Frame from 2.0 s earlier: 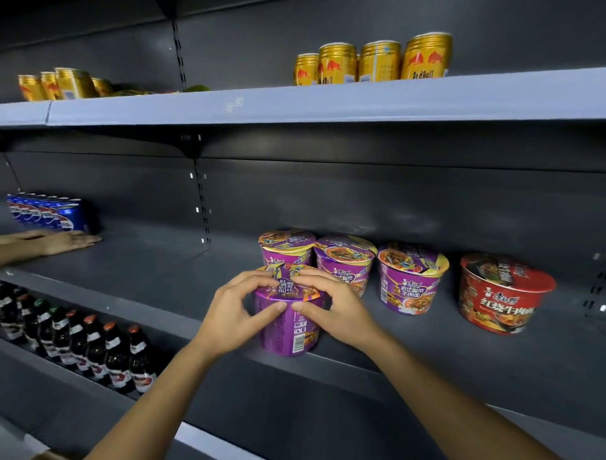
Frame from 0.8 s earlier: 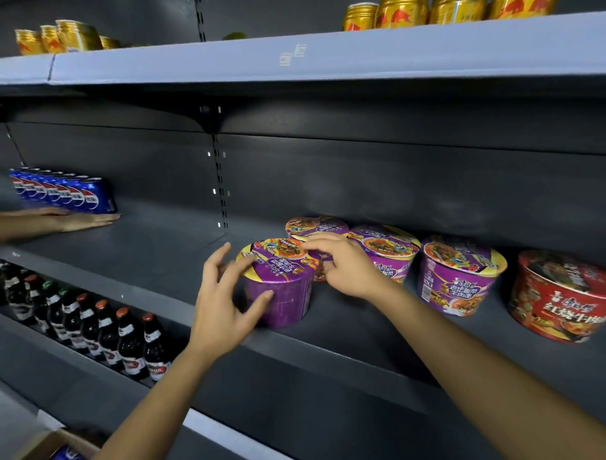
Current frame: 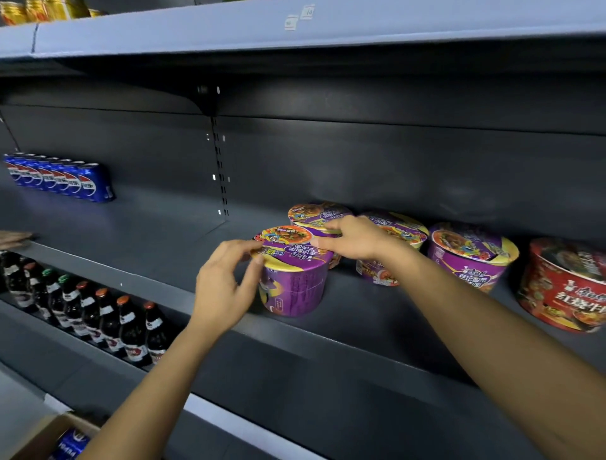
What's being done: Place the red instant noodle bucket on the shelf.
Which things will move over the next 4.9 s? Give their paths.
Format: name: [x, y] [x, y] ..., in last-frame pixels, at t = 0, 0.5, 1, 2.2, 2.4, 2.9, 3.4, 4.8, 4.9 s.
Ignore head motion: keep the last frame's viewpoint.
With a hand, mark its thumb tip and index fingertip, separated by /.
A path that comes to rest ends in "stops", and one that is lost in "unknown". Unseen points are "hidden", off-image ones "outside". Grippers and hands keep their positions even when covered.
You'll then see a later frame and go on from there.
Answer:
left hand: [260, 256]/[259, 242] [275, 269]/[267, 253] [248, 266]/[265, 242] [273, 281]/[282, 250] [293, 284]/[292, 254] [277, 274]/[291, 247] [279, 275]/[279, 252] [259, 270]/[262, 248] [259, 270]/[260, 249]
right hand: [309, 238]/[324, 221] [309, 235]/[324, 221] [309, 239]/[324, 224] [310, 238]/[324, 221] [311, 238]/[324, 222] [313, 237]/[324, 222] [316, 235]/[325, 223] [306, 272]/[297, 249] [307, 270]/[298, 250]

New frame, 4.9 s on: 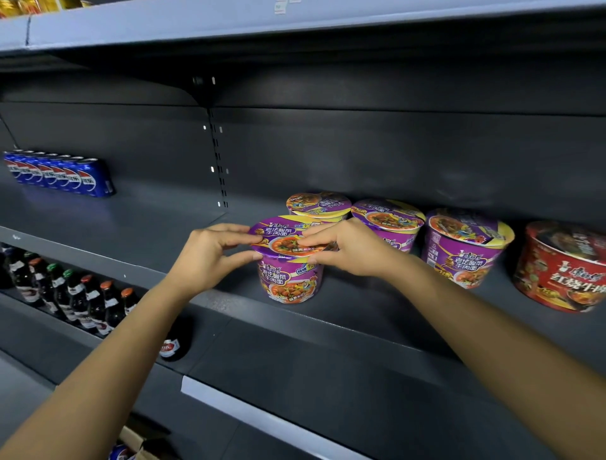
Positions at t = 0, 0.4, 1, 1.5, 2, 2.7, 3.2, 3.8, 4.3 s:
left hand: [258, 257]/[259, 237] [261, 255]/[262, 234] [260, 255]/[260, 236] [257, 256]/[256, 224] [283, 291]/[277, 258] outside outside outside outside
right hand: [306, 257]/[296, 237] [308, 256]/[297, 234] [307, 255]/[297, 234] [308, 259]/[302, 223] [337, 304]/[326, 263] outside outside outside outside

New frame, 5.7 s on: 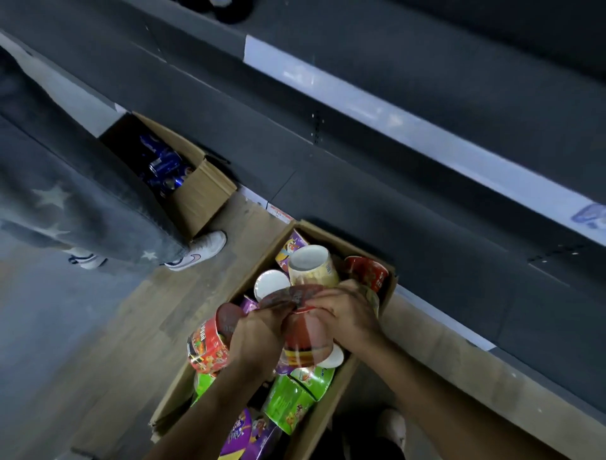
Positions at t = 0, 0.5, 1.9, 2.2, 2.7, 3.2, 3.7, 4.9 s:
red instant noodle bucket: [303, 329] [378, 313] hidden hidden hidden hidden hidden hidden
left hand: [289, 316]/[298, 303] [374, 265]/[360, 264] unknown
right hand: [309, 308]/[302, 304] [396, 274]/[375, 255] unknown

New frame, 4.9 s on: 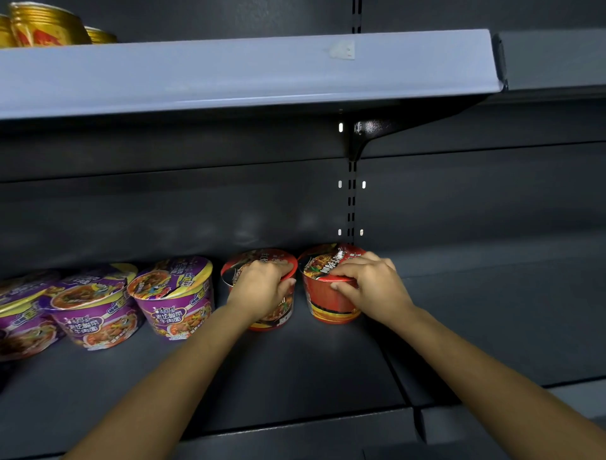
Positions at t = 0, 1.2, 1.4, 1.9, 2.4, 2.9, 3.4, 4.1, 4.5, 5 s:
left hand: [292, 278]/[288, 268] [291, 278]/[292, 259] stops
right hand: [330, 280]/[328, 267] [343, 281]/[331, 265] [331, 283]/[324, 263] [324, 282]/[319, 262] [328, 283]/[320, 264] [345, 292]/[324, 258] [351, 283]/[334, 259] [347, 289]/[332, 262] [348, 287]/[333, 260] [355, 289]/[335, 259]

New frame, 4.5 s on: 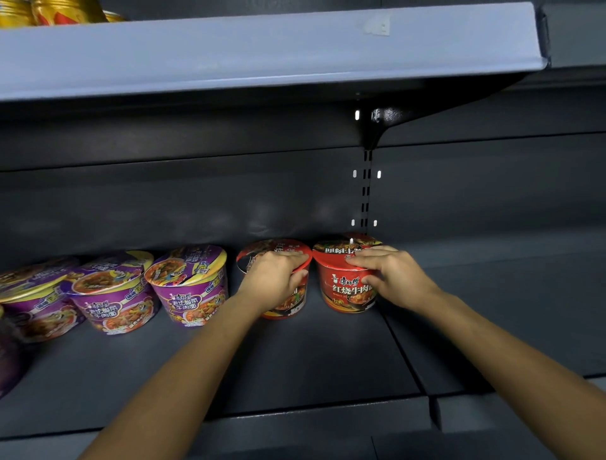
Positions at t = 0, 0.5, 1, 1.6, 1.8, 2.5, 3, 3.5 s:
left hand: [305, 267]/[307, 247] [306, 267]/[307, 247] [305, 269]/[307, 247] [304, 263]/[307, 244] [297, 256]/[300, 236] [256, 384]/[264, 358] outside outside
right hand: [362, 278]/[347, 251] [369, 280]/[349, 250] [372, 270]/[360, 257] [377, 275]/[363, 248] [369, 277]/[357, 251] [288, 372]/[270, 340] outside outside

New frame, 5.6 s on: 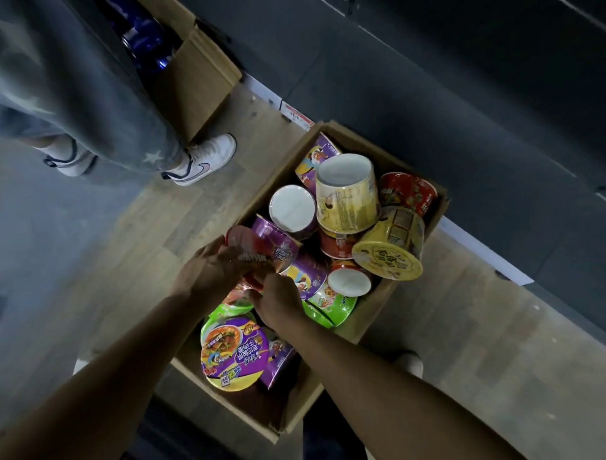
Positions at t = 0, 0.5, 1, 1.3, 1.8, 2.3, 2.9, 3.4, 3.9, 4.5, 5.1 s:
red instant noodle bucket: [244, 267] [280, 303] [401, 332] [583, 383] outside hidden hidden hidden hidden hidden hidden
right hand: [246, 289]/[255, 282] [297, 281]/[292, 271] [420, 296]/[406, 271] outside/[593, 312] unknown

